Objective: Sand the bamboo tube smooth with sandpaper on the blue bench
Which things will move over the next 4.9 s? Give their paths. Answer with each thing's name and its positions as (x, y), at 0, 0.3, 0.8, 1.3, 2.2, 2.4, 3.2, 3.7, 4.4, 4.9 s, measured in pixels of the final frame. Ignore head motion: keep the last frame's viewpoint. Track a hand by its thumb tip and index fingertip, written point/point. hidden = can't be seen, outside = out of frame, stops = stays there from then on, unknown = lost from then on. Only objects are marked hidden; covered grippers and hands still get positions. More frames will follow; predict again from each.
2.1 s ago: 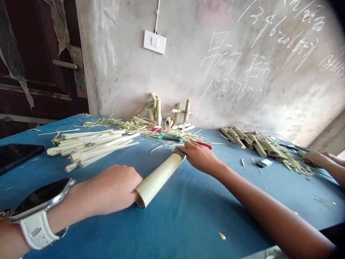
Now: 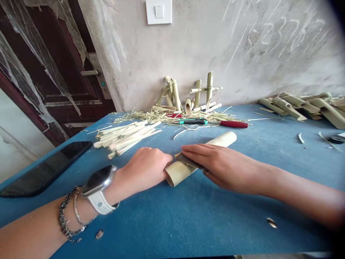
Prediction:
pale bamboo tube: (201, 159) (193, 157) (192, 159) (198, 158) (200, 159) (199, 158) (202, 160) (202, 160) (196, 159) (195, 151)
dark folded sandpaper: (189, 161) (206, 142) (204, 145) (193, 156) (195, 161) (197, 154) (193, 170) (188, 173) (218, 154) (214, 131)
right hand: (203, 161)/(183, 155) (210, 143)/(197, 142) (209, 144)/(200, 145) (206, 159)/(185, 153) (204, 175)/(185, 156) (203, 166)/(185, 152) (204, 177)/(179, 164) (204, 179)/(171, 171) (221, 155)/(208, 162) (218, 129)/(212, 128)

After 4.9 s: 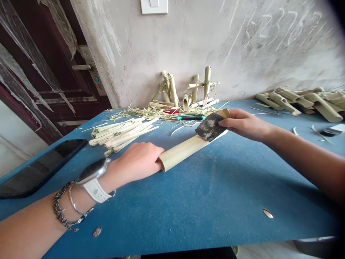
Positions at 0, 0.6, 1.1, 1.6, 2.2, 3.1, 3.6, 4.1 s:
pale bamboo tube: (193, 146) (186, 143) (185, 145) (183, 145) (185, 146) stops
dark folded sandpaper: (212, 126) (206, 121) (204, 132) (201, 137) (208, 125) (193, 134) (198, 130) (206, 127)
right hand: (217, 123)/(210, 123) (210, 127)/(196, 122) (206, 137)/(191, 129) (202, 143)/(186, 132) (211, 132)/(195, 126) (203, 146)/(180, 143) (205, 135)/(187, 132) (213, 130)/(193, 126)

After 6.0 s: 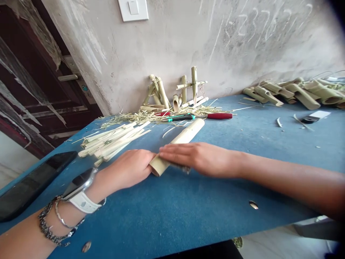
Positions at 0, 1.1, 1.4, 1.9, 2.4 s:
pale bamboo tube: hidden (177, 148) (176, 146) (193, 99) (177, 125)
dark folded sandpaper: (177, 165) (179, 150) (196, 126) hidden hidden
right hand: (182, 156)/(162, 152) (190, 150)/(163, 152) (207, 126)/(187, 123) (212, 119)/(195, 110) (207, 130)/(190, 128)

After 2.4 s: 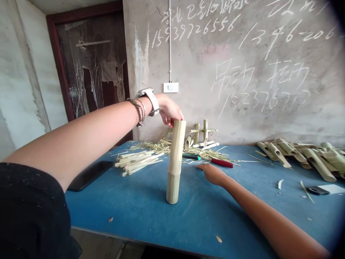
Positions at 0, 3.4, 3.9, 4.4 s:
pale bamboo tube: (176, 163) hidden (178, 172) (165, 180)

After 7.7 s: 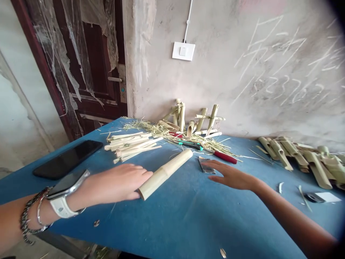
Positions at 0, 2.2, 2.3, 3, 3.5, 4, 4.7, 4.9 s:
pale bamboo tube: hidden hidden (179, 185) (174, 176) (176, 176) (181, 175) (181, 178) (179, 176)
dark folded sandpaper: (206, 166) (182, 183) (182, 183) hidden hidden hidden hidden hidden
right hand: (208, 175)/(201, 163) (163, 184)/(148, 161) (186, 180)/(177, 155) (177, 186)/(165, 173) (173, 182)/(161, 176) (174, 181)/(163, 176) (185, 152)/(178, 150) (177, 169)/(168, 164)

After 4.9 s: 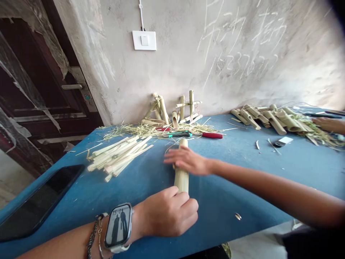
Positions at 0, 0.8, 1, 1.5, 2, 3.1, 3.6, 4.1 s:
pale bamboo tube: (182, 169) (173, 169) (170, 168) (171, 166) (169, 165) (170, 170) (185, 177) (188, 176)
left hand: (194, 214)/(187, 217) (172, 201)/(179, 188) (169, 199)/(177, 182) (170, 201)/(176, 182) (170, 195)/(176, 178) outside outside unknown
right hand: (177, 164)/(166, 162) (170, 152)/(162, 150) (167, 152)/(159, 151) (168, 143)/(162, 141) (169, 144)/(163, 143) (167, 157)/(158, 159) (189, 203)/(171, 199) (184, 187)/(172, 187)

